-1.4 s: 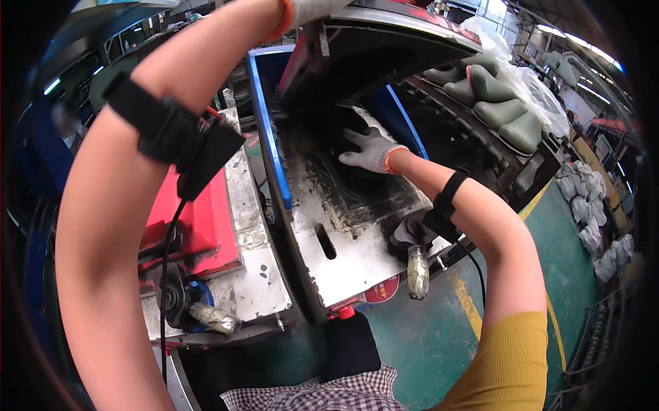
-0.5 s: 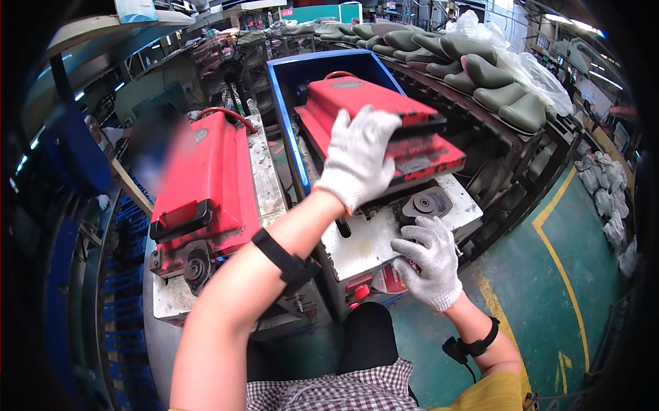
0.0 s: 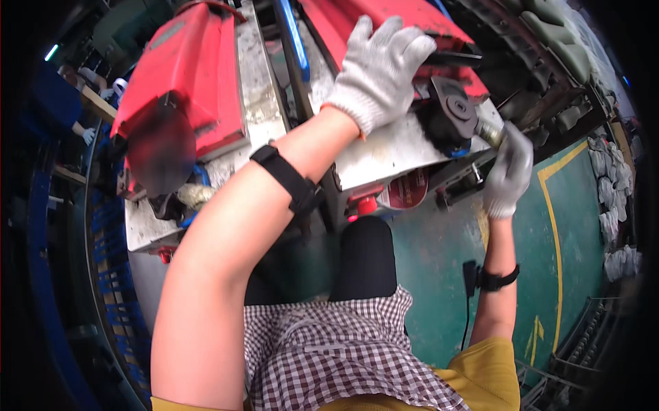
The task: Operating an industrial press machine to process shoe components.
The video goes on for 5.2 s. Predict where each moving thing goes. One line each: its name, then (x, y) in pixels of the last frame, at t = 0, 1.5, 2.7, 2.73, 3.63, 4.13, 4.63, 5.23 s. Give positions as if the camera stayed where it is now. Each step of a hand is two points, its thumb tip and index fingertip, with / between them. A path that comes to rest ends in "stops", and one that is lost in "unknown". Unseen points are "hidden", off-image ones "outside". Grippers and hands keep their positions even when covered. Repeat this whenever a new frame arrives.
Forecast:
red press lid with black handle: (396, 36) (374, 22) stops
metal latch with taped handle: (472, 118) (502, 141) stops
left hand: (404, 74)/(431, 45) (193, 121)/(173, 118) (190, 114)/(174, 116) stops
right hand: (502, 148)/(507, 128) (452, 70)/(455, 56) stops

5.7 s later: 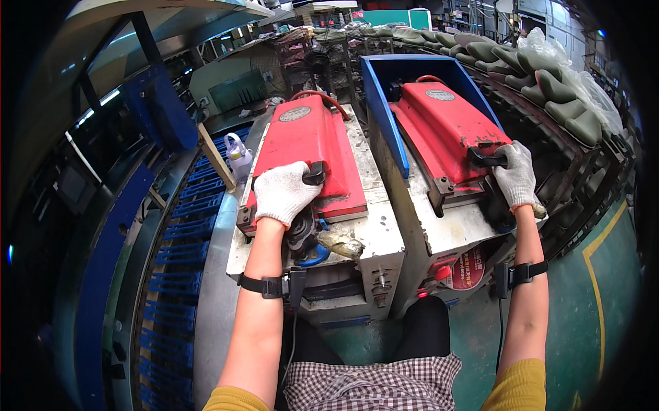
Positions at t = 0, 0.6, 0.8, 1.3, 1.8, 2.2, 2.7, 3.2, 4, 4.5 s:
red press lid with black handle: (304, 154) (297, 154) (294, 157) (293, 158) stops

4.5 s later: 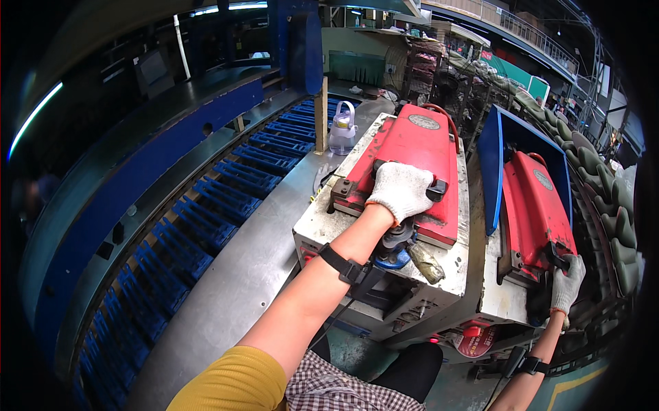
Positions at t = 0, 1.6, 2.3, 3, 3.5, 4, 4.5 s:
red press lid with black handle: (410, 163) (411, 163) (413, 164) (408, 164) (414, 158) (424, 95) (430, 89)
metal latch with taped handle: (409, 247) (409, 247) (409, 247) (389, 238) (376, 240) stops
black shoe with olive sole: hidden hidden hidden hidden hidden (392, 163) (337, 160)
left hand: (433, 189)/(420, 187) (433, 190)/(422, 187) (435, 189)/(424, 189) (425, 206)/(410, 194) (435, 168)/(430, 156) (439, 101)/(437, 62) (336, 174)/(363, 177)
right hand: (562, 269)/(567, 260) (561, 270)/(567, 259) (569, 277)/(571, 260) (378, 275)/(374, 256) (344, 314)/(329, 290) (378, 186)/(402, 150) (428, 164)/(402, 171)

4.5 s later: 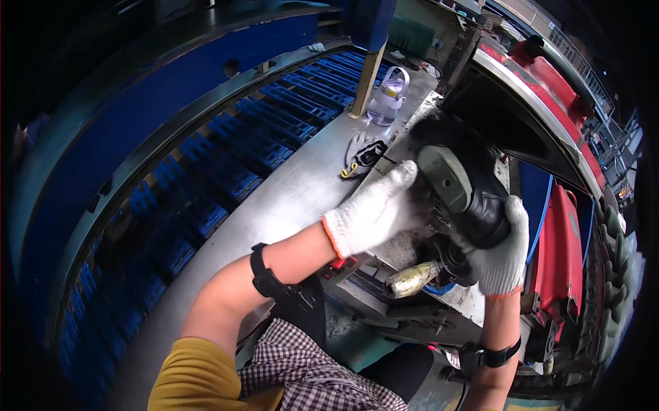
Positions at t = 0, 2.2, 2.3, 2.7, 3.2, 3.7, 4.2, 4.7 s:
red press lid with black handle: (535, 108) (535, 108) (535, 108) (535, 108) (535, 108) (535, 108) (533, 119) (495, 175)
metal latch with taped handle: (435, 265) (435, 265) (435, 265) (435, 265) (435, 265) (435, 265) (435, 265) (419, 254)
black shoe with olive sole: (460, 185) (293, 95) (293, 95) (293, 95) (293, 95) hidden hidden hidden
black shoe with olive sole: hidden (137, 231) (154, 227) (282, 191) (469, 176) (470, 160) (489, 178) hidden
left hand: (410, 171)/(431, 177) (120, 217)/(141, 206) (132, 213)/(147, 210) (236, 196)/(286, 179) (434, 149)/(415, 120) (514, 78)/(504, 9) (556, 102)/(562, 88) (492, 230)/(472, 225)
right hand: (514, 196)/(482, 190) (472, 283)/(477, 274) (480, 288)/(485, 280) (433, 236)/(438, 180) (495, 161)/(476, 159) (443, 161)/(463, 155) (450, 305)/(460, 290) (399, 285)/(371, 251)

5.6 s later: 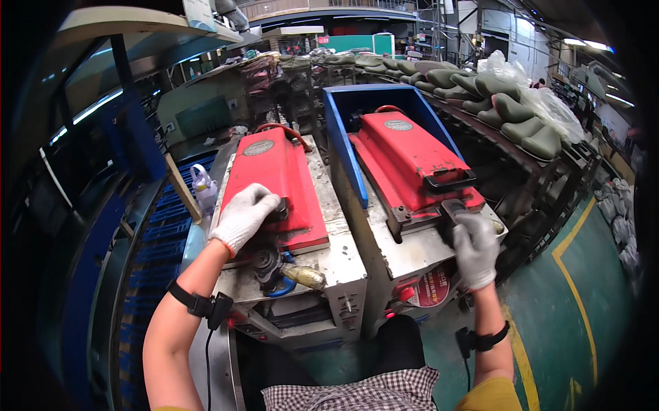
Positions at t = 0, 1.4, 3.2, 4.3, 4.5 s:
red press lid with black handle: (414, 164) (423, 89) stops
metal latch with taped handle: (463, 218) (466, 234) stops
metal latch with taped handle: (282, 269) (282, 269) (339, 263) (290, 267) (288, 264)
black shoe with olive sole: hidden (410, 162) (138, 277) (133, 258) (133, 258)
left hand: (275, 196)/(270, 202) (420, 86)/(407, 51) (146, 273)/(149, 276) (266, 226)/(267, 208) (286, 219)/(276, 217)
right hand: (461, 228)/(462, 219) (410, 190)/(422, 161) (381, 266)/(385, 248) (359, 253)/(357, 246) (305, 262)/(302, 245)

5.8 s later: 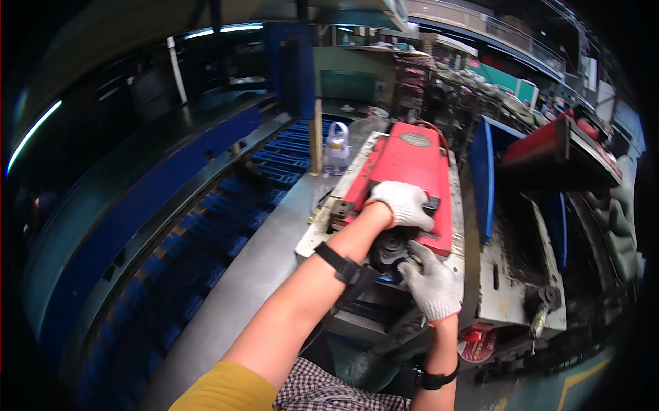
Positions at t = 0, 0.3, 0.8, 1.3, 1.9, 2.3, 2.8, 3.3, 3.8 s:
metal latch with taped handle: (404, 259) (394, 256) (393, 252) (392, 252) (391, 250) (390, 250) (390, 254) (405, 247) (416, 245)
left hand: (431, 226)/(413, 213) (423, 225)/(405, 212) (422, 224)/(404, 212) (421, 224)/(404, 210) (419, 223)/(402, 209) (420, 224)/(404, 209) (420, 224)/(405, 209) (252, 232)/(238, 219) (137, 299)/(129, 328)
right hand: (402, 265)/(413, 244) (393, 262)/(405, 242) (393, 261)/(404, 241) (392, 262)/(403, 241) (392, 261)/(404, 241) (393, 259)/(403, 241) (394, 263)/(404, 246) (422, 259)/(424, 242) (432, 257)/(433, 242)

